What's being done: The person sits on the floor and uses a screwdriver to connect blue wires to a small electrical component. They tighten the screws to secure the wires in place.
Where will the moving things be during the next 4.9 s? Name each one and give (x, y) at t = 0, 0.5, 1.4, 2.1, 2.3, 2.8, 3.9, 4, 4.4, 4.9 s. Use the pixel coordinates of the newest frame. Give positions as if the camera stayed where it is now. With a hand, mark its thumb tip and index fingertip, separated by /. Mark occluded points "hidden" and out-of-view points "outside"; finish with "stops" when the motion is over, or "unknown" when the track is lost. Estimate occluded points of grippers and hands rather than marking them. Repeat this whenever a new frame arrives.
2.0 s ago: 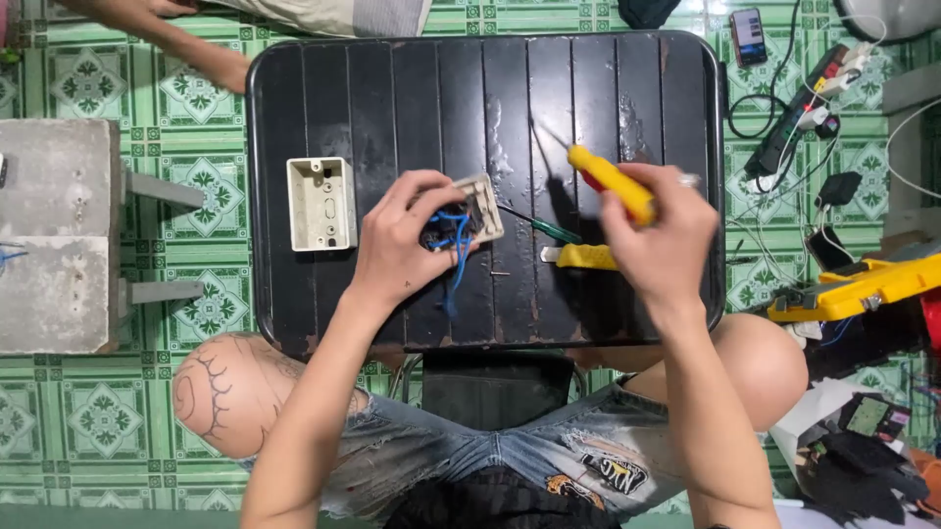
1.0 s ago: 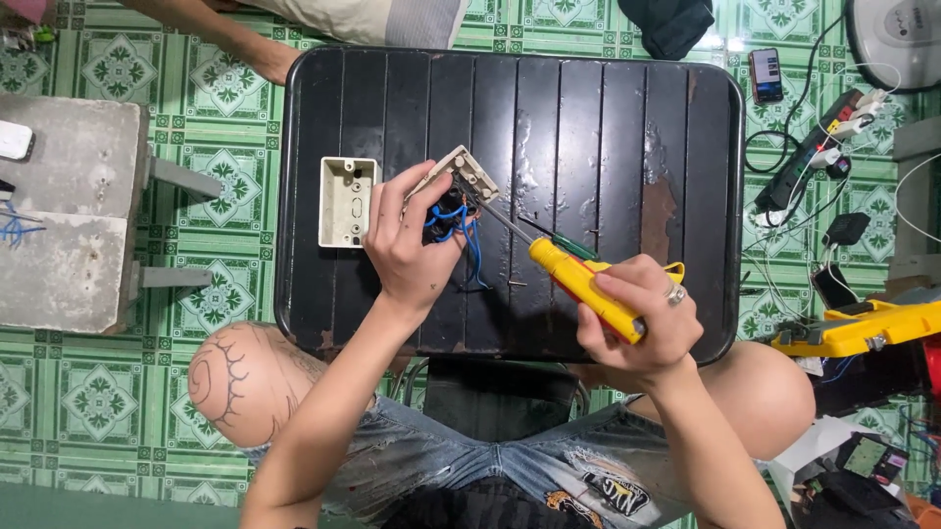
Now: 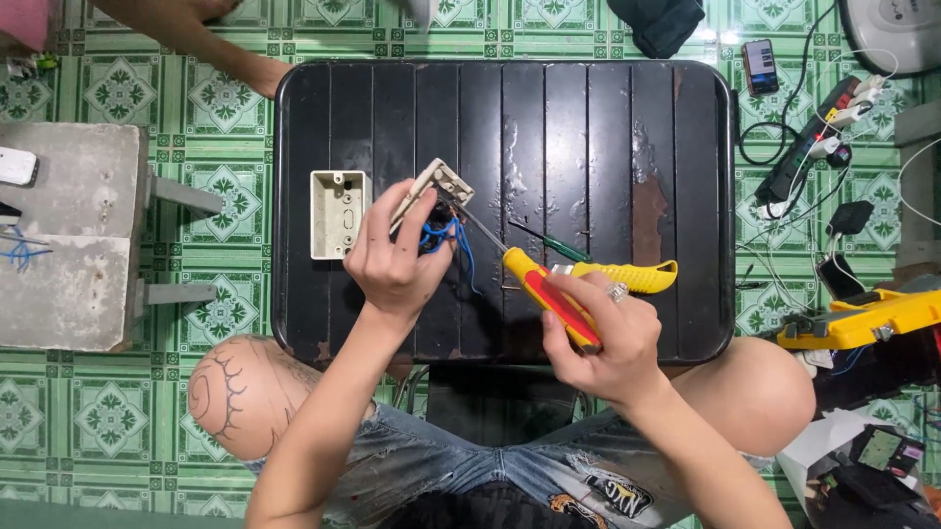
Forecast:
yellow and red screwdriver: (535, 281) (533, 277) (550, 281) (538, 249) (533, 252) (530, 245) (535, 234) (541, 238) (540, 253) (539, 257)
beige socket faceplate: (434, 200) (436, 204) (487, 254) (479, 257) (483, 257) (480, 261) (484, 256) stops
pair of blue wires: (462, 247) (466, 250) (476, 288) (476, 275) (484, 271) (478, 275) (480, 268) (481, 269) (486, 274) (485, 276)
left hand: (443, 211)/(433, 190) (452, 214)/(437, 197) (505, 277)/(501, 237) (482, 282)/(512, 233) (487, 289)/(515, 231) (507, 281)/(521, 242) (519, 266)/(512, 265) (520, 265)/(511, 266) (523, 267)/(523, 255) (524, 267)/(525, 258)
right hand: (546, 313)/(546, 281) (548, 304)/(532, 295) (546, 302)/(558, 250) (511, 272)/(513, 243) (512, 272)/(516, 248) (518, 266)/(505, 247) (515, 279)/(552, 218) (520, 271)/(563, 210) (520, 266)/(547, 237) (534, 260)/(532, 262)

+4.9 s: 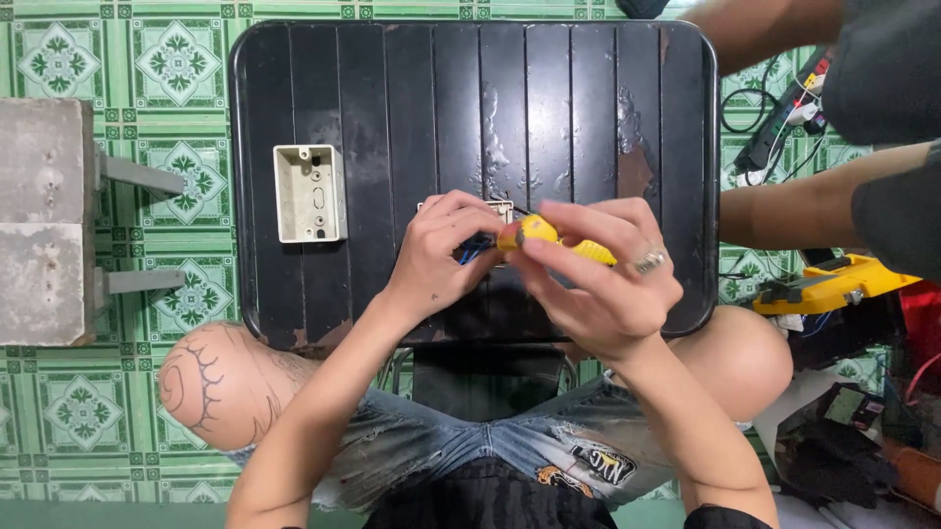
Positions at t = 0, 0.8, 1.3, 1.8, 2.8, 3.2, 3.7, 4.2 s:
yellow and red screwdriver: (528, 235) (493, 233) (552, 223) (572, 183) (544, 218) (547, 214) (541, 219) (550, 213)
left hand: (510, 244)/(510, 235) (512, 249)/(492, 228) (483, 259)/(498, 214) (481, 240)/(492, 213) (475, 247)/(486, 197) (475, 248)/(484, 198) (475, 246)/(484, 200) (475, 246)/(486, 208)
right hand: (522, 238)/(521, 241) (502, 254)/(521, 238) (529, 233)/(579, 180) (572, 187)/(561, 150) (525, 232)/(574, 166) (529, 230)/(577, 165) (521, 233)/(568, 168) (530, 225)/(581, 160)

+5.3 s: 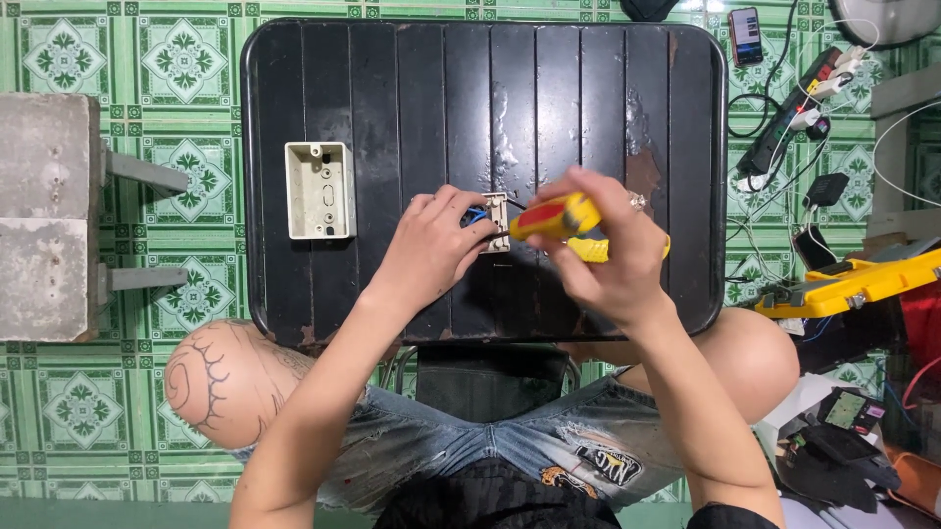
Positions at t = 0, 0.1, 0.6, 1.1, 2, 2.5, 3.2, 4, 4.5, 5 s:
yellow and red screwdriver: (544, 220) (532, 238) (535, 214) (544, 235) (580, 214) (650, 151) (666, 149) (589, 171) (598, 161) (598, 161)
pair of blue wires: (475, 217) (475, 218) hidden hidden (471, 239) stops
small black plastic cover: hidden hidden hidden hidden hidden hidden hidden hidden (501, 230) (552, 194)
left hand: (485, 244)/(488, 233) (484, 242)/(489, 233) (496, 243)/(501, 242) (494, 242)/(498, 237) (478, 244)/(497, 192) (479, 240)/(495, 207) (479, 240)/(498, 197) (482, 242)/(503, 193) (490, 248)/(506, 187) (474, 249)/(490, 190)
right hand: (529, 235)/(571, 167) (521, 255)/(537, 192) (507, 241)/(534, 163) (493, 251)/(518, 173) (536, 229)/(582, 163) (617, 150)/(679, 112) (627, 153)/(686, 110) (589, 219)/(561, 216) (507, 251)/(500, 221) (541, 206)/(554, 189)

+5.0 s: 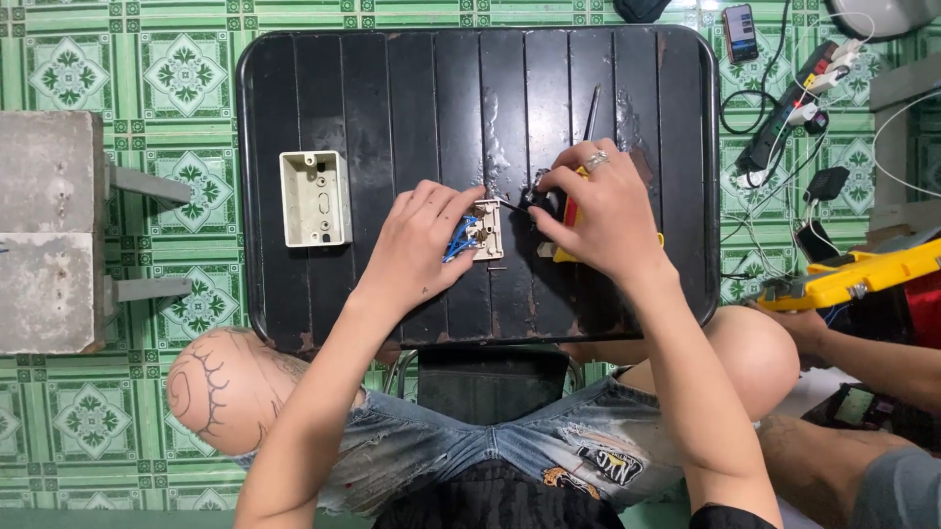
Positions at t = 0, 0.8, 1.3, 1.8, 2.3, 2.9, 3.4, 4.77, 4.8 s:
pair of blue wires: (460, 241) (455, 243) (456, 243) (454, 242) (454, 234) (449, 236) (447, 222) (452, 240) (452, 240)
small black plastic cover: (543, 195) (536, 177) stops
small brass contact piece: (479, 232) (478, 232) (477, 232) (479, 232) (526, 192) stops
left hand: (469, 251)/(481, 194) (456, 266)/(464, 208) (459, 264)/(465, 212) (458, 263)/(464, 211) (458, 254)/(461, 209) (456, 249)/(460, 206) (436, 218)/(449, 208) (455, 253)/(459, 242) (455, 252)/(457, 244)
right hand: (533, 207)/(545, 190) (489, 235)/(483, 232) (484, 231)/(480, 222) (482, 232)/(478, 223) (533, 195)/(531, 196) (550, 201)/(538, 198) (488, 252)/(471, 195) (478, 248)/(471, 243) (477, 249)/(471, 244)

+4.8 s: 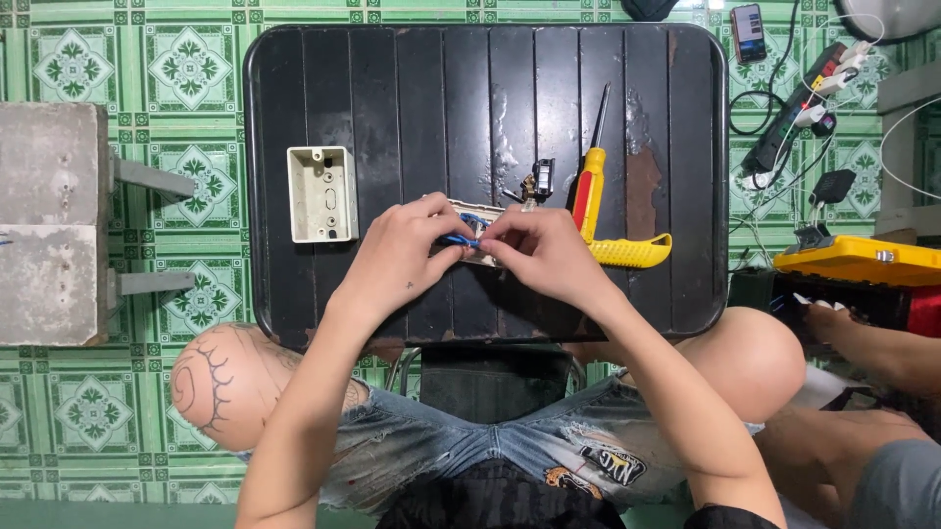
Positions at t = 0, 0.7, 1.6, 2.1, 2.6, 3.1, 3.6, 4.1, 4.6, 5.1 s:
yellow and red screwdriver: (593, 168) (593, 168) (612, 173) (603, 171) (668, 144) (668, 159) (655, 160) (647, 162) (600, 183) (602, 183)
beige socket faceplate: (468, 232) (473, 244) (467, 237) (473, 241) (483, 237) (483, 235) (482, 234) (485, 234) (487, 231) (491, 225)
pair of blue wires: (460, 238) (466, 236) (474, 117) (439, 122) stops
left hand: (463, 250)/(466, 242) (467, 258)/(468, 245) (468, 115)/(469, 113) (465, 223)/(478, 222) (476, 214)/(484, 215) (474, 214)/(478, 209) (476, 222)/(476, 200) (485, 246)/(484, 246) (489, 245)/(493, 241) (482, 241)/(490, 240)
right hand: (485, 247)/(479, 242) (495, 227)/(496, 227) (603, 187)/(589, 181) (595, 203)/(578, 190) (649, 158)/(668, 119) (686, 150)/(677, 124) (669, 148)/(669, 130) (638, 165)/(647, 133) (579, 197)/(594, 159) (578, 202)/(594, 161)

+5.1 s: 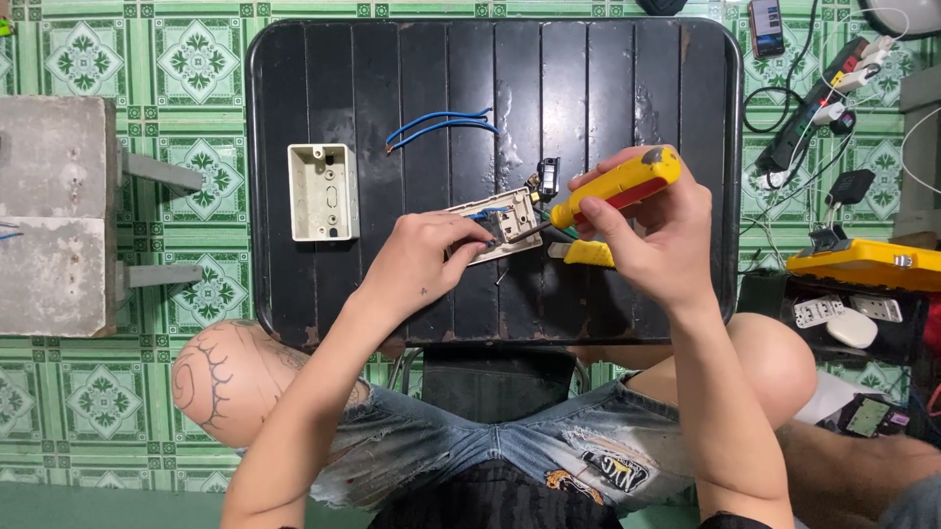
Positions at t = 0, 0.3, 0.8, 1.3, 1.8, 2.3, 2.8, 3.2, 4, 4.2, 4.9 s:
yellow and red screwdriver: (600, 194) (594, 195) (600, 199) (595, 200) (576, 210) (573, 215) (528, 193) (535, 198) (531, 188) (538, 193) (534, 198)
left hand: (482, 244)/(490, 243) (483, 243)/(492, 241) (483, 245)/(490, 235) (480, 251)/(484, 246) (475, 252)/(481, 246) (492, 258)/(496, 215) (496, 254)/(496, 221) stops
right hand: (580, 207)/(597, 165) (574, 204)/(592, 162) (581, 212)/(605, 158) (580, 206)/(616, 160) (559, 223)/(591, 182) (553, 233)/(584, 188) (522, 219)/(524, 152) (514, 203)/(524, 157) (537, 207)/(534, 126) (517, 191)/(537, 152) (515, 195)/(549, 182)

